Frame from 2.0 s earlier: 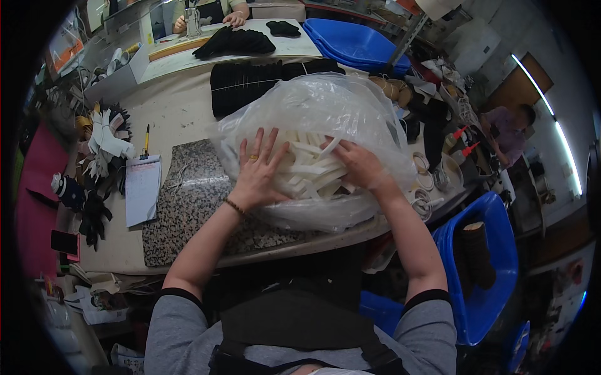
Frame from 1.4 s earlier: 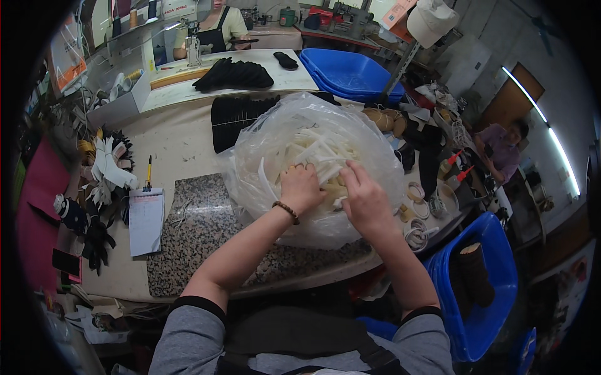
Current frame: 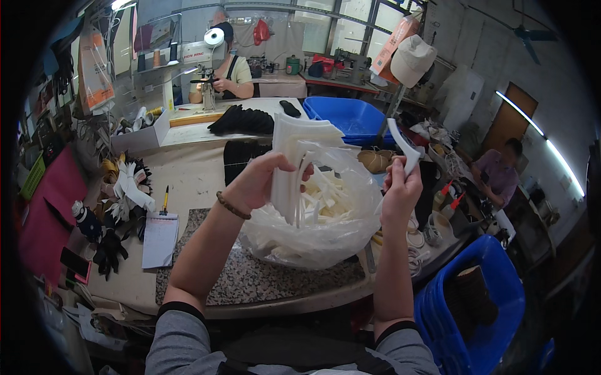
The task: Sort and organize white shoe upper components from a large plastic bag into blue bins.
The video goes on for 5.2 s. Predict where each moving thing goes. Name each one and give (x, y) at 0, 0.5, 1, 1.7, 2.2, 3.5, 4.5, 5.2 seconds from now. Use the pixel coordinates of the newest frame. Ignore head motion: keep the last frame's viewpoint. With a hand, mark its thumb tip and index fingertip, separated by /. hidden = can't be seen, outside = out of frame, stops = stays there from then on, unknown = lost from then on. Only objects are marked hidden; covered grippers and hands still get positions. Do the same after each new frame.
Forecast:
bunch of white shoe pieces: (297, 155) (319, 178) (330, 178) (329, 173) (333, 183) (325, 183) (430, 150) (413, 159)
left hand: (291, 164)/(309, 157) (324, 193)/(334, 180) (320, 197)/(331, 187) (308, 177)/(324, 176) (315, 192)/(327, 184) (306, 192)/(315, 178) (229, 260)/(231, 234) (181, 326)/(181, 304)
right hand: (395, 159)/(390, 161) (365, 184)/(354, 186) (324, 190)/(331, 183) (336, 184)/(331, 177) (330, 192)/(331, 179) (326, 200)/(321, 190) (415, 162)/(427, 160) (411, 172)/(424, 163)

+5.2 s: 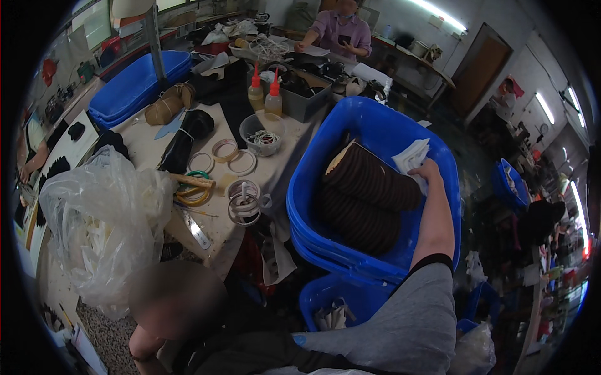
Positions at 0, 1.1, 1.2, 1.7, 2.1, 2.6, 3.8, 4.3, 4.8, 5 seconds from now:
large clear plastic bag of white pieces: (105, 228) (105, 228) (105, 228) (105, 228) (105, 228) (317, 166) (323, 172) stops
bunch of white shoe pieces: hidden hidden hidden hidden (331, 165) (355, 136) (360, 97) (336, 82) (373, 122) (405, 173)
left hand: (181, 327)/(181, 304) (302, 207)/(298, 178) (300, 188)/(293, 184) (316, 171)/(308, 154) (322, 195)/(320, 169) (307, 93)/(315, 112) (359, 112)/(357, 115) (346, 92)/(343, 95) (383, 135)/(386, 129) (413, 187)/(418, 175)
right hand: (411, 172)/(424, 163) (354, 203)/(367, 186) (337, 196)/(349, 195) (332, 165)/(343, 161) (341, 167)/(345, 145) (371, 155)/(370, 138) (377, 106)/(383, 99) (430, 158)/(441, 160) (480, 217)/(478, 215) (485, 220)/(483, 217)

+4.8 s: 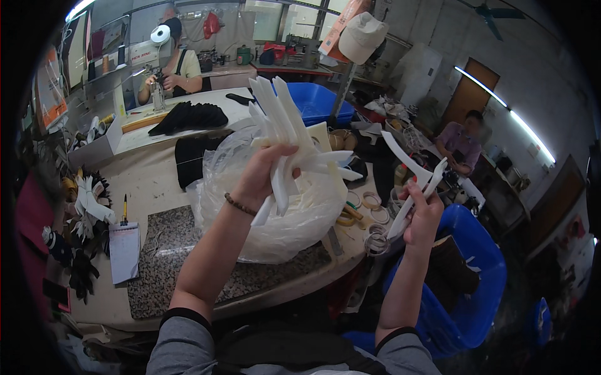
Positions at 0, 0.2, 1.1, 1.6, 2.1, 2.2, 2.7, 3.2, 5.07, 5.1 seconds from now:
bunch of white shoe pieces: (285, 141) (323, 171) (400, 232) (395, 235) (408, 239) (408, 238) (409, 238) (417, 245) (455, 252) (470, 251)
left hand: (293, 148)/(299, 143) (331, 179)/(338, 169) (390, 244)/(401, 232) (397, 237)/(401, 237) (405, 246)/(405, 233) (402, 244)/(404, 234) (396, 244)/(402, 236) (393, 243)/(399, 234) (422, 268)/(427, 260) (422, 268)/(427, 259)
right hand: (405, 182)/(405, 182) (410, 182)/(410, 181) (450, 234)/(446, 235) (462, 236)/(461, 232) (409, 251)/(417, 239) (410, 249)/(416, 241) (404, 244)/(409, 237) (406, 253)/(414, 238) (449, 252)/(453, 245) (461, 252)/(465, 245)

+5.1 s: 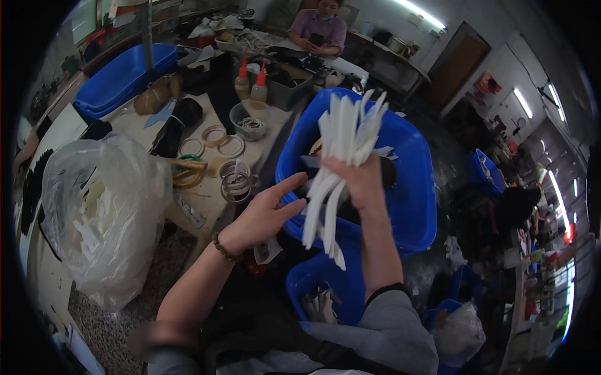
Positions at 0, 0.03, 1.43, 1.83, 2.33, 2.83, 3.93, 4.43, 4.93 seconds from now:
bunch of white shoe pieces: (342, 155) (367, 145) hidden hidden hidden hidden hidden hidden hidden
bunch of white shoe pieces: hidden hidden hidden (108, 233) (61, 212) (45, 152) (36, 151) (52, 133) (65, 123)
small bunch of white strips: hidden hidden hidden hidden hidden hidden hidden (131, 81) (139, 71)
left hand: (298, 200)/(304, 183) (299, 201)/(304, 182) (120, 252)/(84, 235) (119, 249)/(100, 240) (79, 235)/(72, 194) (60, 171)/(57, 144) (54, 157)/(52, 139) (64, 144)/(63, 122) (74, 124)/(78, 111)
right hand: (333, 160)/(336, 146) (352, 152)/(356, 138) (151, 228)/(115, 194) (137, 258)/(115, 228) (84, 226)/(70, 193) (59, 152)/(53, 125) (39, 148)/(44, 127) (98, 55)/(115, 51) (114, 73)/(128, 65)

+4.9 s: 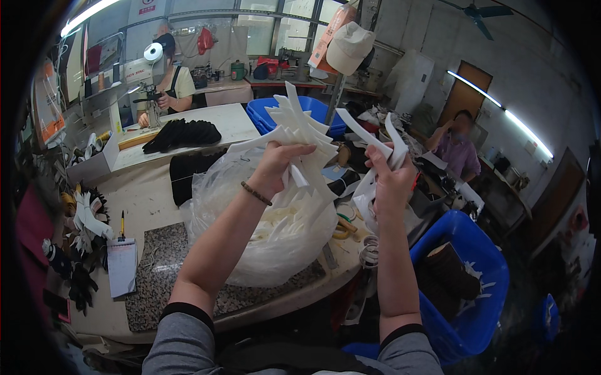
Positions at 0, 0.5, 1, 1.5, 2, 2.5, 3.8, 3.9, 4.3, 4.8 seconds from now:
bunch of white shoe pieces: (300, 139) (311, 139) (394, 180) (418, 220) (407, 214) (418, 220) stops
small bunch of white strips: (385, 157) (391, 195) (509, 235) hidden hidden hidden hidden hidden hidden hidden
left hand: (313, 147)/(312, 139) (317, 132)/(318, 128) (392, 177)/(399, 173) (412, 225)/(420, 223) (400, 218)/(420, 208) (408, 226)/(434, 211) (419, 232)/(429, 211) (419, 231)/(430, 214) (416, 221)/(428, 208) (411, 227)/(424, 217)
right hand: (371, 147)/(376, 147) (383, 198)/(386, 187) (504, 234)/(507, 233) (475, 252)/(482, 245) (467, 209)/(466, 211) (439, 220)/(438, 213) (434, 229)/(431, 224) (438, 226)/(434, 221) (452, 216)/(449, 216) (435, 218)/(432, 225)

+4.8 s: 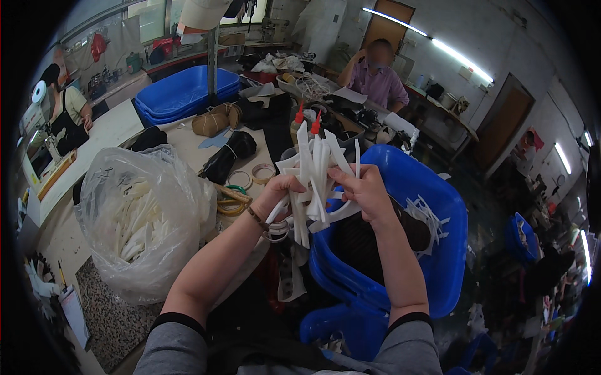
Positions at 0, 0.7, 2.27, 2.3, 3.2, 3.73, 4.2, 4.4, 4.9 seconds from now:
bunch of white shoe pieces: (315, 178) (320, 179) (327, 176) (332, 176) (456, 184) hidden hidden hidden hidden
single curved white shoe piece: hidden hidden (291, 159) (292, 159) (286, 152) (90, 203) (124, 201) (130, 203) (147, 209)
left hand: (299, 189)/(322, 169) (316, 189)/(324, 167) (292, 186)/(320, 152) (294, 185)/(322, 152) (287, 187)/(300, 167) (93, 214)/(100, 221) (133, 232)/(128, 227) (154, 270)/(140, 248) (141, 229)/(139, 226)
right hand: (332, 169)/(332, 177) (324, 188)/(332, 185) (318, 186)/(329, 169) (321, 185)/(330, 167) (448, 192)/(462, 182) (417, 160)/(420, 150) (175, 251)/(165, 241) (192, 267)/(175, 251) (201, 249)/(192, 218)

